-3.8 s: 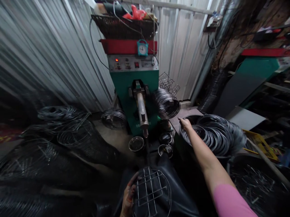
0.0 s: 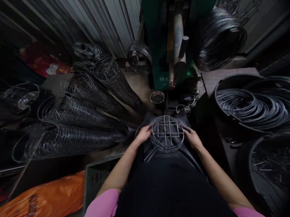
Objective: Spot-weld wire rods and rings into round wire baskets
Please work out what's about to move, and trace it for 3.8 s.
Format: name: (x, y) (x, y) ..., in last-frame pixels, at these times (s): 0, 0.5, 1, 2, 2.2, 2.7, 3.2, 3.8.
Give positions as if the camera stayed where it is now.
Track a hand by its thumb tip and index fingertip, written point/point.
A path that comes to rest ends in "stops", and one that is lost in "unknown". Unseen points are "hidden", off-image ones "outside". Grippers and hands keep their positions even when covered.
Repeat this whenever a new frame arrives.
smaller wire ring: (144, 133) (144, 133) (144, 133) (144, 133) (144, 133) (133, 126) (167, 123) (166, 133)
right hand: (182, 129)/(180, 125) (180, 134)/(179, 127) (183, 132)/(181, 128) (180, 132)/(179, 126) (180, 134)/(180, 127) (191, 128)/(187, 125) (183, 123)/(179, 119) (181, 126)/(178, 123)

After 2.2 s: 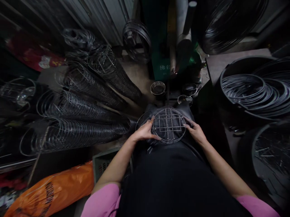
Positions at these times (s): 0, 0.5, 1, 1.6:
smaller wire ring: (145, 124) (135, 118) (171, 113) (170, 124)
left hand: (159, 139)/(155, 117) (138, 110)/(134, 105) (152, 110)/(153, 105) (158, 117)/(156, 112)
right hand: (184, 124)/(183, 117) (195, 117)/(191, 115) (187, 112)/(183, 109) (184, 116)/(181, 113)

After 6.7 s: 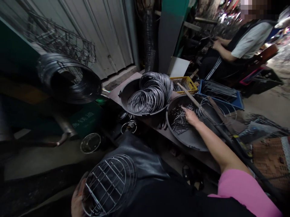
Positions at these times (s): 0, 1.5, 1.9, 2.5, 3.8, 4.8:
bunch of short wire rods: (182, 118) (183, 118) (176, 125) (172, 119) (172, 121) (127, 139)
right hand: (184, 113)/(181, 108) (181, 111)/(181, 114) (170, 123)/(171, 124) (169, 122)/(168, 122) (171, 122)/(170, 121) (126, 139)/(126, 138)

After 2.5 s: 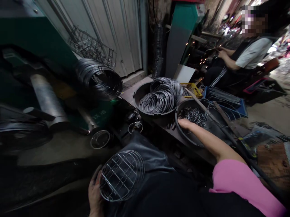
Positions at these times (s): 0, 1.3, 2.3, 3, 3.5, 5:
round wire basket frame: (121, 175) (121, 175) (122, 172) (116, 193) (84, 161) (101, 146)
bunch of short wire rods: (180, 121) (180, 122) (140, 135) (139, 139) (135, 141) (110, 146)
left hand: (103, 170)/(102, 167) (102, 170)/(102, 166) (114, 152)/(115, 156) (104, 187)/(102, 172) (91, 171)/(64, 163) (105, 153)/(91, 143)
right hand: (176, 123)/(176, 123) (179, 123)/(179, 122) (138, 136)/(138, 135) (135, 135)/(137, 134) (131, 145)/(131, 142) (109, 150)/(102, 152)

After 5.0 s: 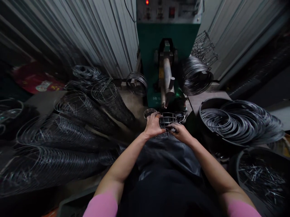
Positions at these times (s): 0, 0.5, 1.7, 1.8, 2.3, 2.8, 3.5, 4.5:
round wire basket frame: (167, 124) (166, 118) (164, 115) (164, 115) (165, 111) (160, 111) (165, 124) (166, 123)
bunch of short wire rods: (172, 128) (170, 122) (175, 113) (181, 115) (183, 136) (191, 131) (176, 126) (171, 126)
left hand: (165, 130)/(163, 117) (164, 123)/(162, 110) (164, 114)/(160, 104) (164, 115)/(160, 104) (164, 110)/(158, 102) (158, 117)/(147, 106) (164, 132)/(161, 115) (164, 129)/(162, 115)
right hand: (169, 130)/(165, 128) (169, 123)/(164, 121) (171, 113)/(171, 111) (176, 114)/(176, 114) (183, 133)/(184, 132) (187, 129)/(188, 128) (172, 130)/(172, 127) (169, 128)/(165, 126)

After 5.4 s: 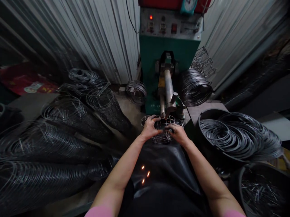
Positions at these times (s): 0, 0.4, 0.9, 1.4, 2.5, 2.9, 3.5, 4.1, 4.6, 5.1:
round wire basket frame: (164, 129) (164, 125) (164, 124) hidden (167, 138) (165, 138) (164, 128) (164, 126) (164, 122) (161, 122)
bunch of short wire rods: (169, 130) (180, 130) (179, 138) (185, 148) (172, 142) (170, 142) (169, 128) (174, 125) (181, 148) (183, 145)
left hand: (163, 131)/(161, 118) (163, 126)/(159, 114) (163, 122)/(158, 111) unknown
right hand: (167, 129)/(163, 128) (175, 129)/(176, 128) (178, 135)/(179, 134) (185, 143)/(185, 143) (170, 143)/(167, 140) (170, 144)/(163, 140) (171, 132)/(163, 129) (170, 126)/(168, 121) (180, 147)/(180, 145) (183, 141)/(183, 141)

